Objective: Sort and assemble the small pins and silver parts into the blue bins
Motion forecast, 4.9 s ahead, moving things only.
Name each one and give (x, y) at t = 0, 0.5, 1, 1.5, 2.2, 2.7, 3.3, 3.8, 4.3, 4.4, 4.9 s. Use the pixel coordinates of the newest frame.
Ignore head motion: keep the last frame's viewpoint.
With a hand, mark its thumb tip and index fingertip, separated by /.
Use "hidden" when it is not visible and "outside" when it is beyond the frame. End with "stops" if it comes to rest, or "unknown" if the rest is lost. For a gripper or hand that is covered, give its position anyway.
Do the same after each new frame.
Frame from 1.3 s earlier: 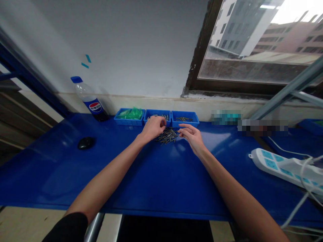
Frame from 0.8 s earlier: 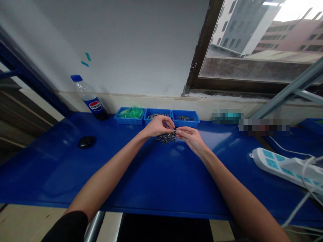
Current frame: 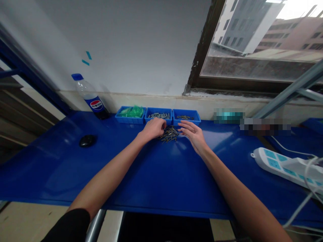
small metal pin: hidden hidden hidden hidden (166, 130) (175, 130) hidden hidden hidden hidden hidden
left hand: (161, 131)/(165, 130) (173, 126)/(174, 124) (173, 131)/(176, 128) (153, 129)/(160, 128) (162, 131)/(169, 131) (173, 130)/(172, 128) (165, 128)/(167, 127) (161, 130)/(167, 128) (173, 129)/(173, 128) (175, 131)/(175, 129) (173, 134)/(173, 132)
right hand: (181, 129)/(181, 122) (179, 129)/(177, 125) (179, 131)/(179, 129) (182, 129)/(185, 117) (179, 130)/(179, 126) (177, 133)/(177, 130) (181, 128)/(181, 119) (179, 129)/(179, 123) (177, 130)/(176, 126) (177, 131)/(175, 127) (177, 133)/(177, 132)

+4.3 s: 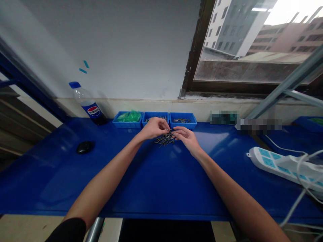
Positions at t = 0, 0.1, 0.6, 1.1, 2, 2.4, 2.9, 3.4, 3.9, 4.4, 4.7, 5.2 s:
left hand: (169, 133)/(170, 131) (172, 134)/(171, 132) (170, 137)/(170, 135) (162, 135)/(165, 134) (172, 136)/(174, 130) (163, 136)/(166, 131) (159, 135)/(166, 132) (169, 133)/(171, 132) (171, 134)/(170, 134) (151, 142)/(157, 139) (151, 141)/(158, 139) (156, 137)/(164, 133)
right hand: (174, 133)/(173, 129) (174, 134)/(172, 130) (173, 136)/(173, 134) (175, 134)/(176, 125) (173, 136)/(172, 134) (178, 131)/(177, 125) (177, 132)/(177, 128) (173, 135)/(172, 131) (175, 134)/(174, 132) (177, 131)/(177, 124) (178, 131)/(177, 127) (177, 131)/(176, 129)

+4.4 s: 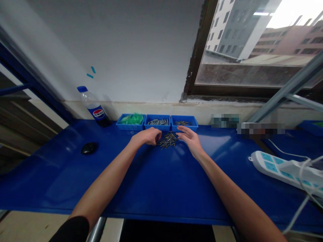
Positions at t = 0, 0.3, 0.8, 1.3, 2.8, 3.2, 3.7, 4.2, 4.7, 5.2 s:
small metal pin: hidden hidden hidden hidden (162, 134) (171, 136) hidden hidden hidden hidden
left hand: (153, 144)/(158, 141) (152, 144)/(160, 141) (158, 139)/(165, 135) (165, 133)/(169, 131) (159, 136)/(164, 136) (167, 138)/(169, 138) (157, 142)/(162, 142) (164, 136)/(165, 136) (169, 138)/(169, 138) (159, 144)/(163, 142)
right hand: (178, 134)/(178, 127) (179, 134)/(179, 130) (178, 134)/(177, 131) (176, 135)/(176, 133) (175, 136)/(174, 134) (173, 139)/(172, 136) (179, 133)/(179, 127) (177, 134)/(176, 132) (174, 137)/(173, 136) (179, 133)/(179, 125)

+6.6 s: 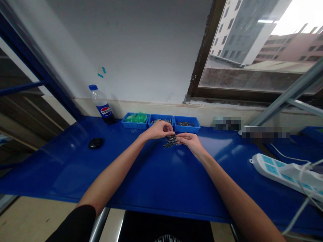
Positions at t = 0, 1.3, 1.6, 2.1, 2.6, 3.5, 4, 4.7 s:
left hand: (175, 134)/(173, 134) (172, 130)/(174, 128) (175, 134)/(178, 129) (160, 139)/(165, 137) (165, 133)/(168, 134) (169, 135)/(173, 134) (173, 137)/(175, 135) (165, 138)/(169, 138)
right hand: (176, 138)/(176, 136) (180, 134)/(179, 131) (179, 134)/(178, 132) (182, 132)/(183, 124) (181, 133)/(180, 131) (180, 135)/(179, 132) (178, 136)/(178, 134) (179, 135)/(180, 126)

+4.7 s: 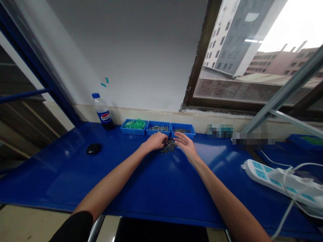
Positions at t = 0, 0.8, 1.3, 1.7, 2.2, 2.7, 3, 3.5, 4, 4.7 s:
left hand: (162, 144)/(166, 144) (164, 146)/(169, 145) (165, 147)/(168, 145) (166, 141)/(171, 141) (173, 141)/(174, 137) (167, 145)/(167, 141) (160, 149)/(163, 145) (159, 148)/(162, 147) (164, 143)/(163, 145) (168, 150)/(166, 144)
right hand: (175, 141)/(176, 133) (175, 141)/(175, 135) (174, 142)/(175, 136) (175, 141)/(175, 136) (175, 141)/(175, 138) (177, 138)/(175, 135) (175, 141)/(174, 134) (178, 140)/(176, 137) (180, 139)/(178, 138) (179, 141)/(177, 140)

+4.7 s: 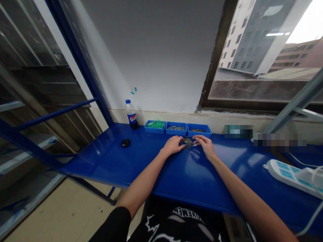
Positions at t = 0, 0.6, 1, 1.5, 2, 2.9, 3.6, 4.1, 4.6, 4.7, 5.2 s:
small metal pin: hidden (182, 140) (187, 138) (196, 128) hidden hidden hidden hidden hidden hidden hidden
left hand: (185, 146)/(183, 141) (183, 140)/(183, 140) (189, 142)/(188, 134) (180, 144)/(181, 141) (183, 139)/(184, 135) (181, 142)/(184, 141) (184, 134)/(185, 132) (185, 137)/(186, 135) (182, 142)/(185, 141) (181, 141)/(184, 140) (181, 139)/(186, 136)
right hand: (196, 137)/(194, 137) (195, 137)/(193, 136) (188, 139)/(186, 138) (197, 129)/(198, 124) (194, 135)/(193, 132) (193, 135)/(194, 128) (190, 136)/(189, 133) (190, 136)/(190, 135) (191, 136)/(192, 130) stops

